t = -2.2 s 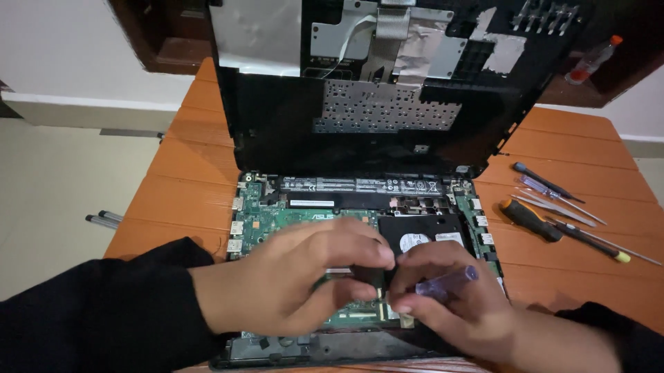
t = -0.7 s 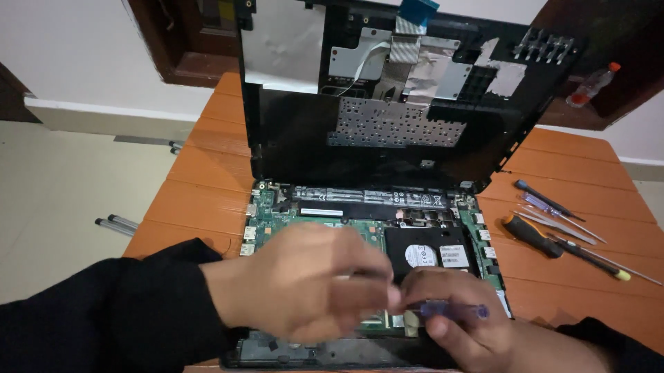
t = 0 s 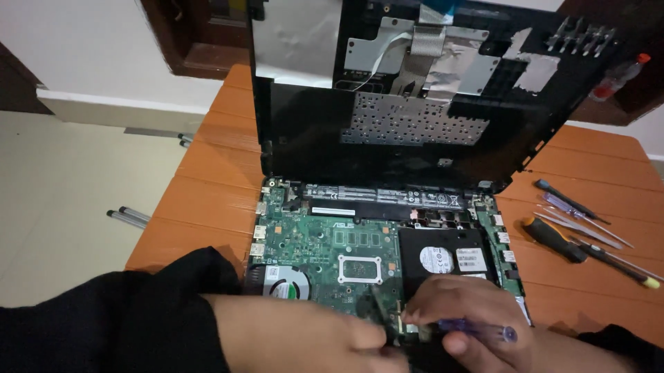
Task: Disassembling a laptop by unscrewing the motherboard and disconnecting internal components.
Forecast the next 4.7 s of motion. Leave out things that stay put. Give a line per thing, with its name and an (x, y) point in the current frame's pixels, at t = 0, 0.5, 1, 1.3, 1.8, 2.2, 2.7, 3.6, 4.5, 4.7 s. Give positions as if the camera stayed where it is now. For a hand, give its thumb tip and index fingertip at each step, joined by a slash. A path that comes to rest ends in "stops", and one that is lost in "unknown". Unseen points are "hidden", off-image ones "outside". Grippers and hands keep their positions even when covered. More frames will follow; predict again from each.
small screwdriver with translucent purple handle: (459, 327) (460, 327) (433, 257) (438, 275) (436, 270) (436, 270) (436, 270) (425, 256) (398, 253) hidden
large black-handled screwdriver: (384, 314) (423, 345) (442, 348) (436, 349) (414, 342) (401, 342) (562, 316) (518, 303) (455, 329) (455, 329)
left hand: outside (394, 353)/(389, 356) (391, 328)/(409, 300) (392, 308)/(393, 293) (385, 277)/(377, 271) (372, 251)/(366, 258) (376, 248)/(372, 246) (454, 321)/(439, 323) (396, 312)/(418, 318) (400, 288)/(427, 297)
right hand: (452, 334)/(412, 322) (442, 329)/(410, 319) (447, 277)/(417, 263) (461, 282)/(415, 261) (445, 328)/(393, 328) outside/(399, 372) (521, 320)/(487, 286) (494, 305)/(484, 293) (545, 294)/(540, 253) (549, 284)/(570, 241)

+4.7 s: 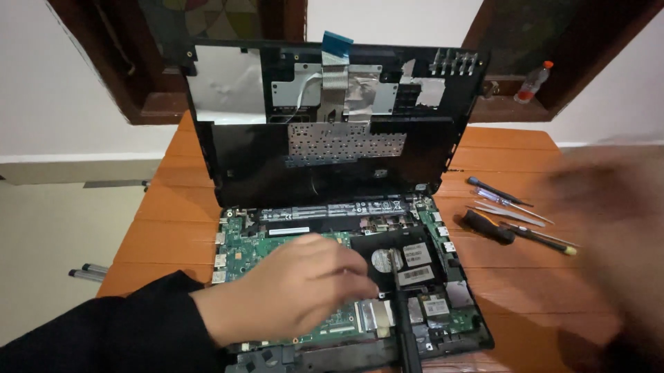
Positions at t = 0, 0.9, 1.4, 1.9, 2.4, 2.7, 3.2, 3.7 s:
large black-handled screwdriver: (403, 314) (401, 320) (481, 230) (485, 225) (508, 258) (519, 274) (474, 261) (470, 261)
left hand: (348, 285)/(372, 288) (344, 289)/(359, 287) (329, 279)/(356, 283) (326, 276)/(342, 281) (331, 284)/(359, 285) (329, 287)/(361, 283) (330, 283)/(355, 292) (340, 288)/(362, 294)
right hand: (469, 259)/(478, 220) (405, 350)/(386, 323) (464, 245)/(478, 223) (470, 228)/(483, 221) (500, 263)/(503, 248) (515, 284)/(518, 263) (457, 265)/(459, 253) (450, 265)/(453, 259)

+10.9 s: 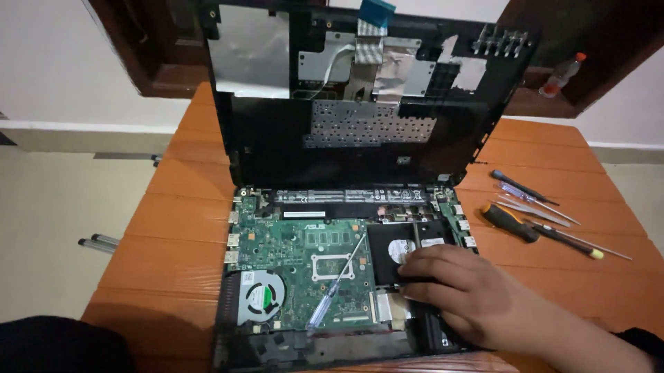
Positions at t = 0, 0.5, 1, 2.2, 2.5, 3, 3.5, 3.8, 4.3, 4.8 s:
small screwdriver with translucent purple handle: (334, 285) (334, 285) (334, 285) (339, 275) (345, 239) (404, 178) (392, 184) (391, 184) (395, 188) (396, 188)
right hand: (437, 296)/(401, 291) (438, 300)/(398, 291) (435, 304)/(400, 297) (433, 305)/(390, 301) (434, 302)/(395, 299) (427, 305)/(391, 300) (426, 302)/(393, 297) (428, 306)/(390, 297) stops

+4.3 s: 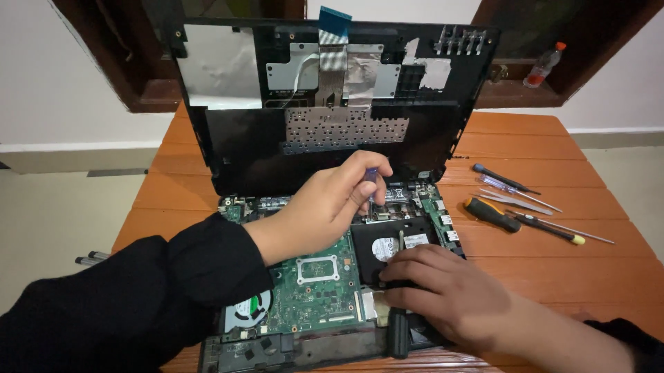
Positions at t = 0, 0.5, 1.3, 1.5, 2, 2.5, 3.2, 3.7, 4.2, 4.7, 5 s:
small screwdriver with translucent purple handle: (370, 190) (371, 189) (378, 182) (377, 180) (377, 181) (376, 178) (377, 193) (378, 196) (387, 188) (397, 171) (394, 175)
left hand: (374, 184)/(388, 176) (374, 185)/(389, 175) (395, 193)/(376, 173) (387, 187)/(381, 165) (378, 177)/(394, 160) (377, 177)/(391, 162) (346, 177)/(397, 171) (359, 171)/(394, 178) (347, 189)/(374, 157) (394, 220)/(396, 149) (399, 232)/(396, 153)
right hand: (414, 303)/(377, 296) (416, 305)/(378, 297) (414, 300)/(378, 297) (414, 298)/(378, 296) (418, 299)/(381, 292) (396, 176)/(401, 115) (396, 186)/(396, 124) (395, 198)/(386, 141) (374, 206)/(393, 181) (381, 167)/(380, 153) (376, 186)/(375, 138)

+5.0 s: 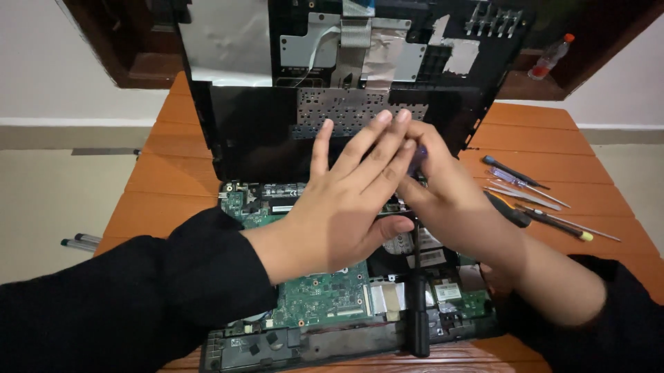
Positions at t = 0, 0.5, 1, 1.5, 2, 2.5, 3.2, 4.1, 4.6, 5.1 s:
small screwdriver with translucent purple handle: (416, 164) (392, 172) (401, 191) (390, 189) (381, 187) (394, 158) (384, 177) (386, 197) (384, 203) (469, 187)
left hand: (417, 225)/(414, 140) (406, 185)/(411, 116) (411, 201)/(402, 129) (398, 204)/(393, 114) (375, 204)/(382, 114) (385, 206)/(400, 135) (387, 243)/(406, 183) (391, 234)/(398, 171) (387, 233)/(395, 172) (390, 221)/(394, 169)
right hand: (390, 174)/(390, 123) (397, 228)/(401, 131) (398, 198)/(400, 193) (385, 196)/(410, 181) (387, 190)/(372, 159) (405, 166)/(387, 132) (378, 193)/(374, 157) (386, 193)/(395, 169) (385, 204)/(375, 176) (460, 197)/(476, 145)

